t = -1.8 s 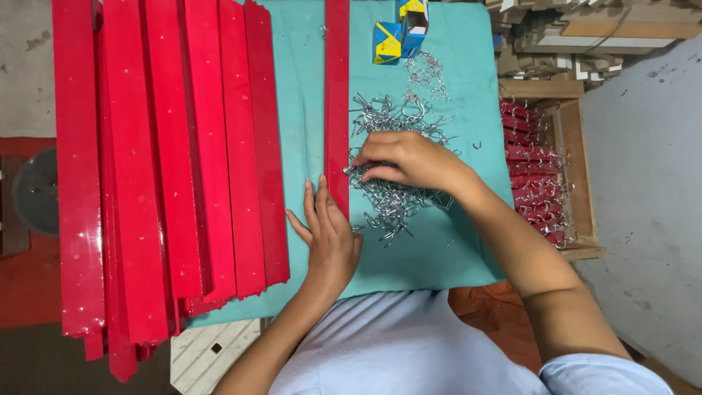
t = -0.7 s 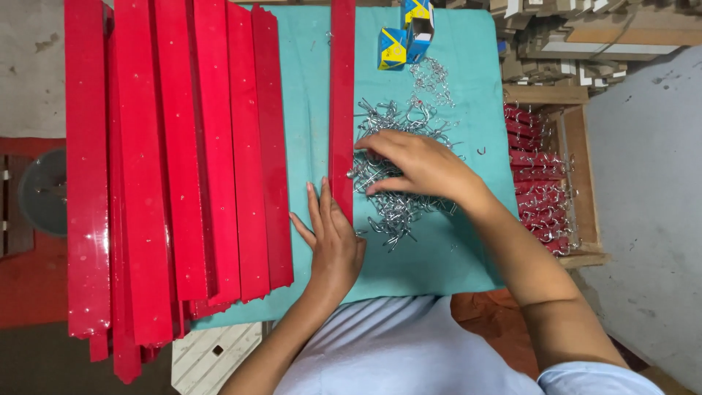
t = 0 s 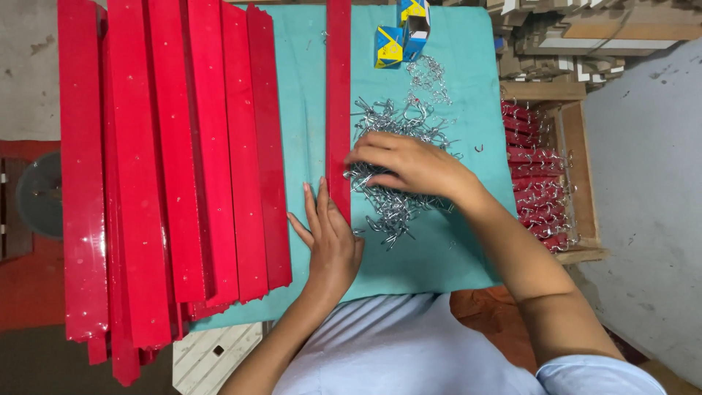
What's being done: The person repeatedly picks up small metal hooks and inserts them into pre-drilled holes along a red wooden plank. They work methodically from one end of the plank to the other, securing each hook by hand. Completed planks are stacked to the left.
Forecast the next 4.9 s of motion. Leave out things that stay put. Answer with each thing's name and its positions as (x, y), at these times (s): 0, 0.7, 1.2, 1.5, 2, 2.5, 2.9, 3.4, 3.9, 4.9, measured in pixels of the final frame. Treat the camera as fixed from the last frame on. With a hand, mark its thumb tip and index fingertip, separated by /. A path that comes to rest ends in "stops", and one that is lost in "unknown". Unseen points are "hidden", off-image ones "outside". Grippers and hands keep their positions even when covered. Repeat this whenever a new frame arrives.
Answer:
right hand: (366, 184)/(351, 162) (352, 183)/(362, 174) (360, 177)/(353, 170) (348, 175)/(383, 184) (346, 168)/(364, 175) (355, 177)/(359, 171) (353, 183)/(350, 169) (352, 185)/(339, 159) (356, 181)/(343, 162) (339, 163)/(362, 169)

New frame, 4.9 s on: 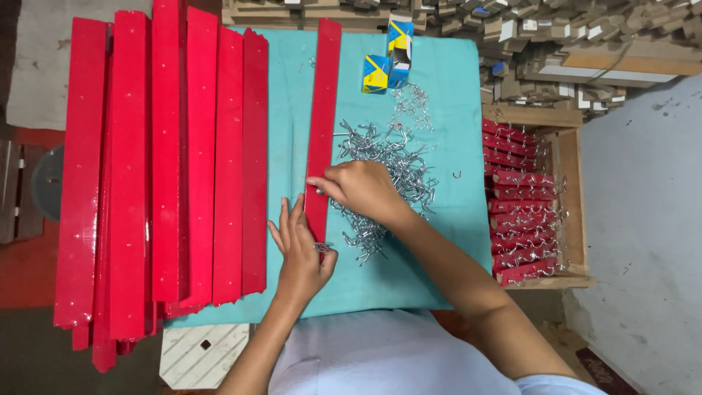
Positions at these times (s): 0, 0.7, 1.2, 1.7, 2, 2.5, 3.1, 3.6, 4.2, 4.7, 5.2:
right hand: (312, 183)/(335, 190) (325, 207)/(318, 177) (315, 189)/(343, 191) (314, 182)/(340, 195) (327, 198)/(324, 191) (320, 194)/(311, 177) (329, 200)/(318, 189) (311, 194)/(329, 187) (349, 131)/(348, 123) (363, 111)/(360, 107) (338, 130)/(335, 129)

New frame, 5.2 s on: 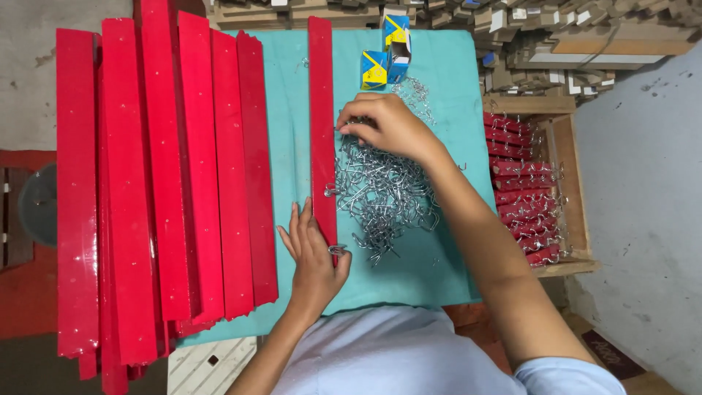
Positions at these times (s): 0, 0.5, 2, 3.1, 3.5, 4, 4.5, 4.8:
small metal hook: (344, 127) (333, 130) hidden hidden (327, 133) (325, 130) stops
right hand: (343, 130)/(341, 129) (334, 132)/(331, 131) (333, 136)/(316, 120) (326, 137)/(316, 114) (344, 147)/(321, 123) (312, 136)/(316, 123) (313, 130)/(324, 133) (311, 149)/(317, 102)

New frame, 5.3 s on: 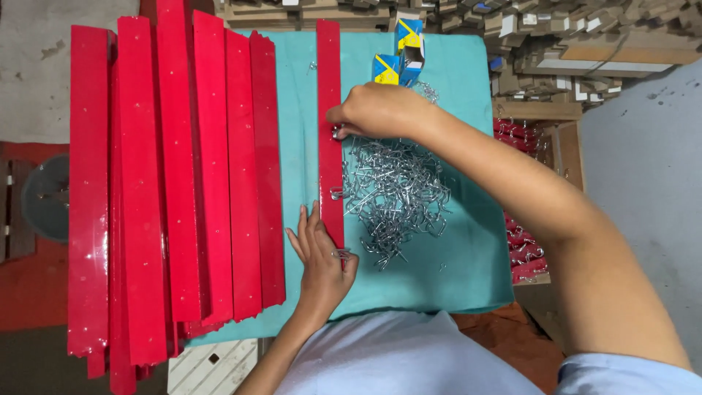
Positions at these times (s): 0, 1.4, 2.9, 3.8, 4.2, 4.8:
right hand: (342, 134)/(345, 129) (332, 135)/(333, 127) (326, 135)/(338, 140) (347, 136)/(350, 139) (353, 128)/(341, 125) (330, 130)/(340, 131)

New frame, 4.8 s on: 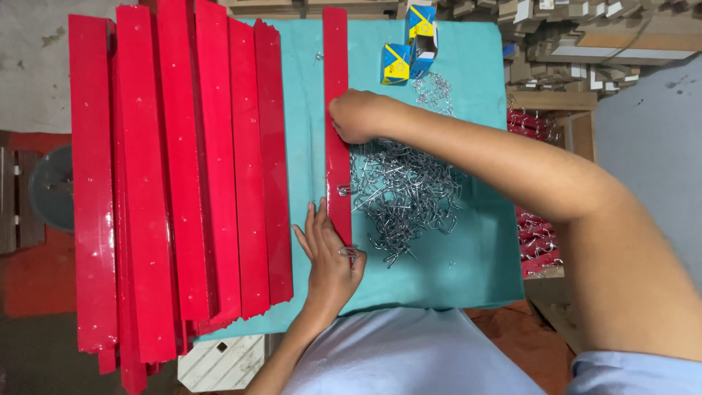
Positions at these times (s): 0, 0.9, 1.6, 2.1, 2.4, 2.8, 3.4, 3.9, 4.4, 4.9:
long red wooden plank: (337, 145) (335, 150) (336, 142) (338, 163) (339, 172) stops
small metal hook: hidden hidden (340, 130) (340, 157) stops
small metal hook: hidden hidden hidden (363, 115) (372, 92) (357, 91) (357, 90) (356, 91) (345, 101) (336, 97)
left hand: (350, 253)/(335, 216) (349, 253)/(333, 214) (349, 253)/(335, 217) (349, 271)/(330, 229) (351, 278)/(332, 243) (350, 266)/(326, 227) stops
right hand: (336, 124)/(346, 125) (335, 138)/(346, 130) (338, 131)/(334, 121) (356, 133)/(366, 115) (360, 108)/(378, 87) (344, 101)/(347, 95) (345, 100)/(351, 96) (345, 100)/(352, 97) (356, 99)/(353, 106) (346, 97)/(350, 104)

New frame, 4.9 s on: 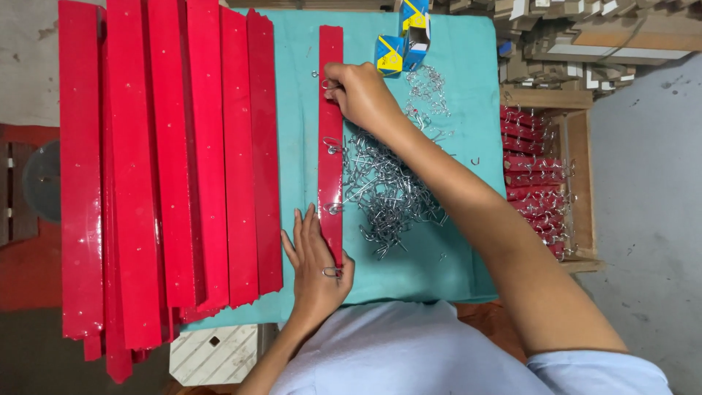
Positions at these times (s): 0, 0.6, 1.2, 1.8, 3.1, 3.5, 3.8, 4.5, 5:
small metal hook: (329, 87) (331, 83) (333, 87) (341, 76) hidden hidden hidden (346, 86) (337, 89)
left hand: (340, 253)/(319, 214) (340, 253)/(319, 216) (341, 253)/(318, 213) (341, 253)/(318, 214) (339, 253)/(319, 216) (342, 256)/(318, 218) (341, 255)/(319, 216) (326, 284)/(307, 220) (351, 140)/(325, 102)
right hand: (340, 87)/(343, 94) (335, 88)/(347, 90) (334, 101)/(336, 96) (328, 92)/(337, 93) (349, 89)/(346, 93) (342, 95)/(323, 75) (346, 93)/(339, 90) (360, 110)/(335, 80) (334, 100)/(331, 95)

